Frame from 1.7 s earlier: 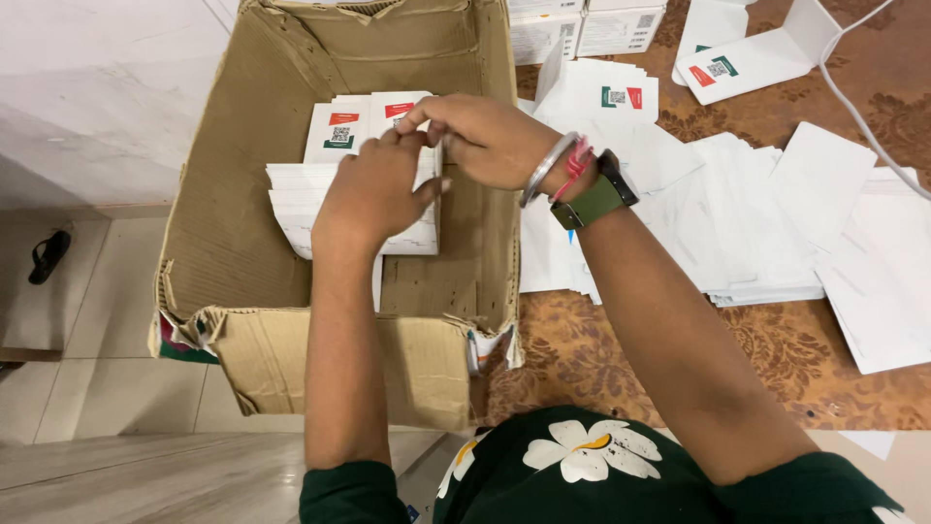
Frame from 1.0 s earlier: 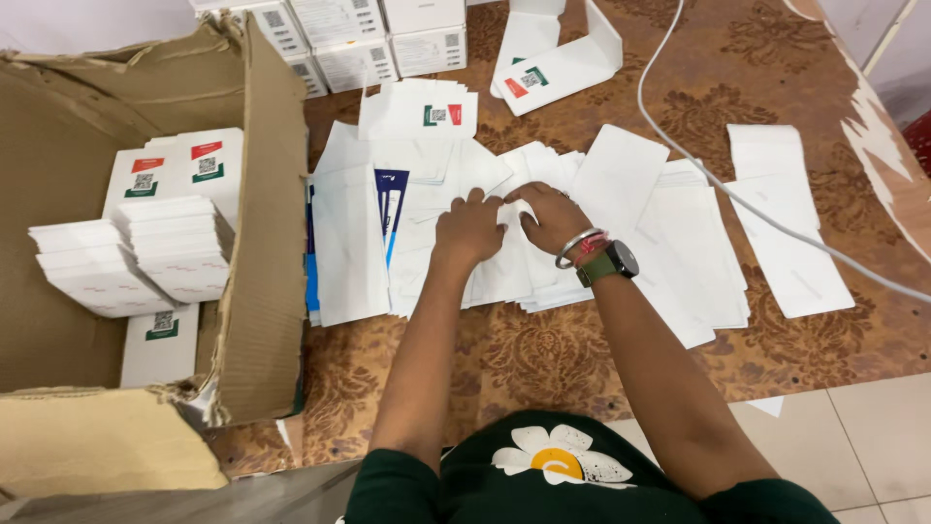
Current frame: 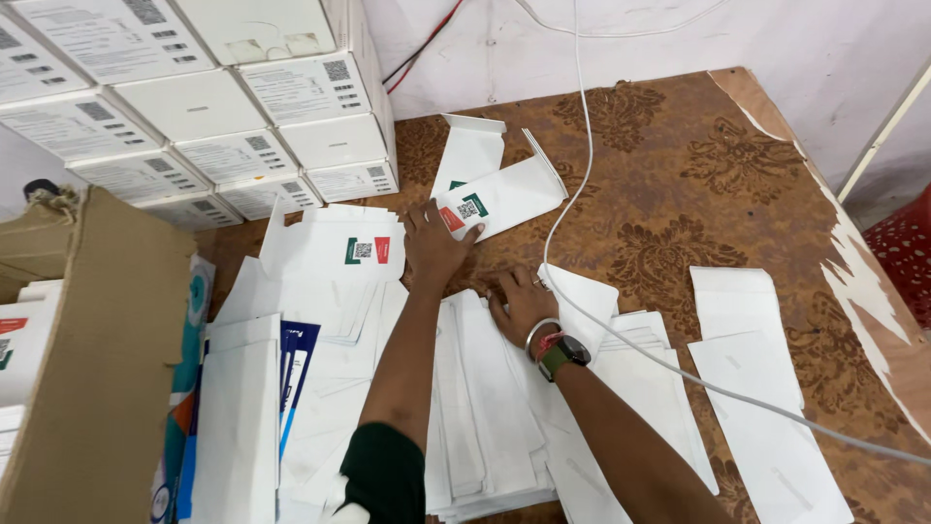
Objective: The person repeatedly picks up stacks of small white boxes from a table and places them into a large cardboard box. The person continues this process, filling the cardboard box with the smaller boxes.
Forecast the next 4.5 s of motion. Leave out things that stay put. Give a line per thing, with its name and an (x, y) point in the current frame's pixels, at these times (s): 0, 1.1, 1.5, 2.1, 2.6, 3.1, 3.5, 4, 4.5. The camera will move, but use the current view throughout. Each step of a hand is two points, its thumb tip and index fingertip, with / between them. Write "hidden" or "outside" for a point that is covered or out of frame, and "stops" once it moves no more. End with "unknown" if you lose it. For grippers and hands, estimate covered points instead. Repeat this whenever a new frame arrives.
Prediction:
white folded QR-code stand: (502, 198) (491, 214) (441, 315) (426, 374) (409, 447) (412, 372) (367, 391) (369, 381) (364, 380)
white folded QR-code stand: hidden (543, 189) (487, 298) (464, 382) (426, 518) (426, 518) (426, 518) (416, 458) (423, 405)
white folded QR-code stand: (468, 153) (463, 169) (419, 256) (424, 283) (440, 287) stops
left hand: (482, 230)/(428, 202) (473, 231)/(436, 218) (416, 337)/(382, 321) (392, 391)/(358, 365) (372, 400)/(360, 391) (375, 382)/(343, 347) (415, 458)/(299, 437) (409, 427)/(297, 411) (399, 431)/(288, 403)
right hand: (492, 299)/(494, 278) (492, 302)/(493, 285) (535, 282)/(524, 279) (508, 356)/(499, 340) (478, 474)/(483, 370) (445, 443)/(467, 425) (393, 414)/(390, 421) (452, 402)/(464, 302) (459, 402)/(497, 305)

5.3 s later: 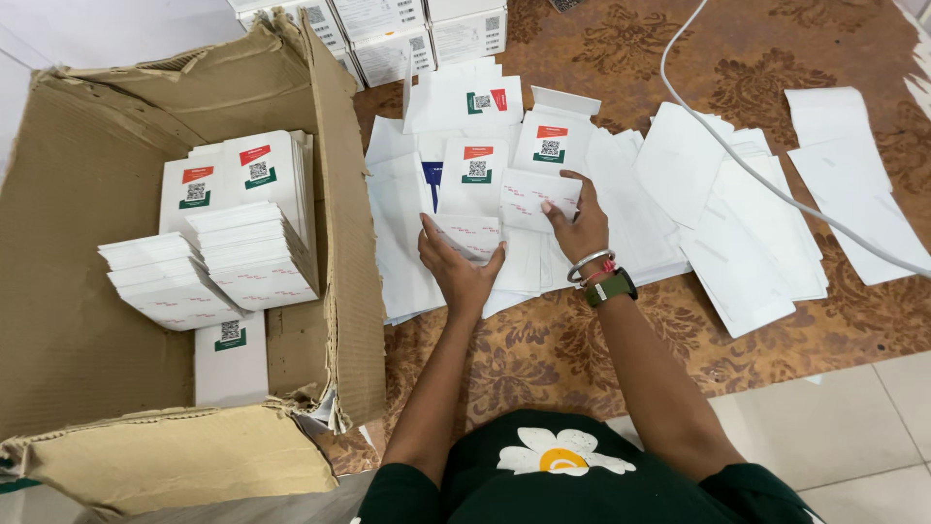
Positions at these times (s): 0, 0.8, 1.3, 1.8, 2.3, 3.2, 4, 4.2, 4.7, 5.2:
white folded QR-code stand: (470, 201) (475, 240) (481, 242) (481, 237) (482, 240) hidden hidden hidden hidden hidden
white folded QR-code stand: (544, 175) (473, 195) (492, 197) (483, 184) (489, 183) hidden hidden hidden hidden hidden
white folded QR-code stand: (564, 114) (564, 114) (564, 114) (555, 138) (552, 89) (509, 193) (492, 210) (494, 212) (496, 210) hidden
white folded QR-code stand: (463, 102) (463, 102) (463, 102) (463, 102) (463, 102) (463, 102) (463, 102) (469, 90) (479, 116) (496, 187)
left hand: (501, 248)/(419, 218) (512, 260)/(434, 217) (510, 253)/(447, 210) (512, 255)/(448, 211) (511, 255)/(448, 211) (520, 262)/(449, 215) (515, 257)/(454, 208) stops
right hand: (544, 207)/(567, 176) (507, 201)/(490, 225) (547, 122)/(567, 111) (598, 100)/(586, 111) (568, 43)/(563, 37) (429, 212)/(434, 203) (407, 140)/(406, 123) (405, 124)/(413, 98) (497, 128)/(487, 130) (515, 216)/(506, 220)

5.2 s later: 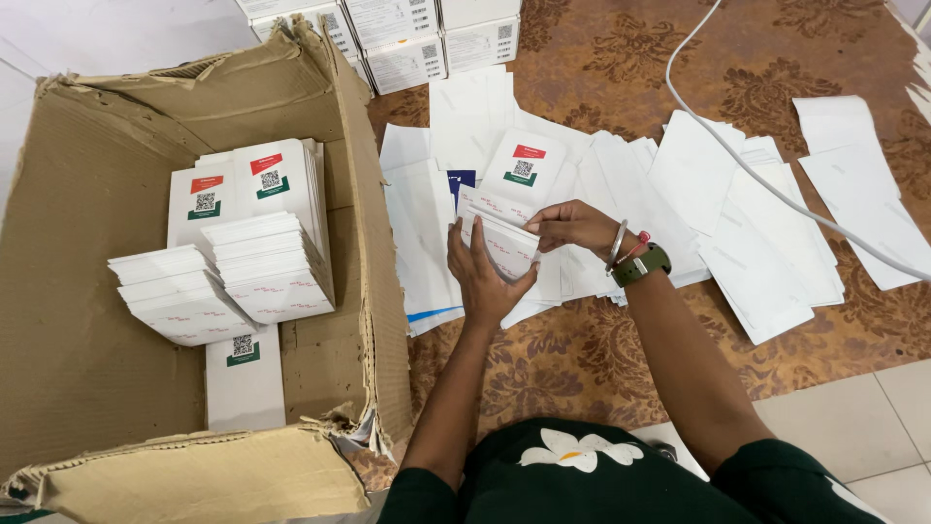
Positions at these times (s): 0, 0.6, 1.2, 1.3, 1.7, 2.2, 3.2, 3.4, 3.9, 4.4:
white folded QR-code stand: (514, 196) (521, 203) (516, 205) (518, 200) (526, 200) (536, 199) (457, 88) (310, 119) (48, 140) (51, 139)
stack of white QR-code stands: (271, 230) (271, 230) (271, 230) (271, 230) (271, 230) (271, 230) (271, 230) (271, 230) (245, 237) (258, 221)
small gray plastic packet: hidden hidden hidden hidden (543, 234) outside hidden hidden hidden hidden
left hand: (535, 263)/(475, 218) (534, 265)/(473, 219) (538, 257)/(505, 207) (539, 255)/(507, 209) (538, 267)/(502, 217) (555, 261)/(511, 222) (492, 140)/(399, 68) (337, 128)/(231, 76) (148, 184)/(14, 141) (168, 199)/(48, 179)
right hand: (535, 226)/(524, 230) (535, 206)/(537, 241) (523, 229)/(524, 228) (524, 226)/(525, 226) (537, 236)/(527, 226) (563, 241)/(563, 211) (499, 170)/(504, 132) (385, 171)/(377, 145) (200, 279)/(192, 251) (206, 275)/(195, 233)

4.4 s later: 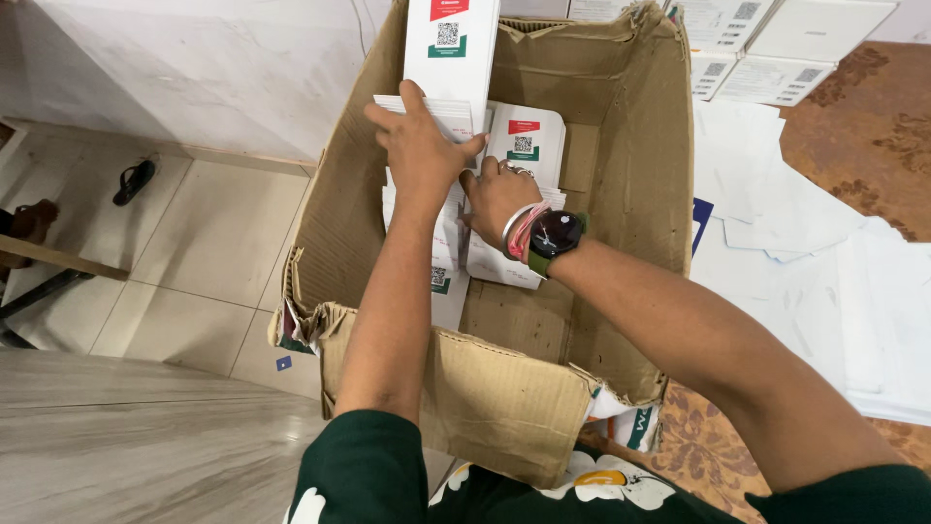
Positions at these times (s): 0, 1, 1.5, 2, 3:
white folded QR-code stand: (444, 61) (455, 123) (465, 155) (459, 166) (459, 166)
stack of white QR-code stands: (516, 189) (528, 224) (531, 224) (543, 186) (536, 185)
left hand: (480, 144)/(410, 91) (479, 181)/(422, 110) (477, 204)/(424, 153) (549, 183)/(522, 144) (481, 264)/(474, 165)
right hand: (467, 221)/(474, 180) (511, 288)/(504, 215) (521, 278)/(492, 206) (506, 217)/(498, 169) (512, 217)/(495, 160)

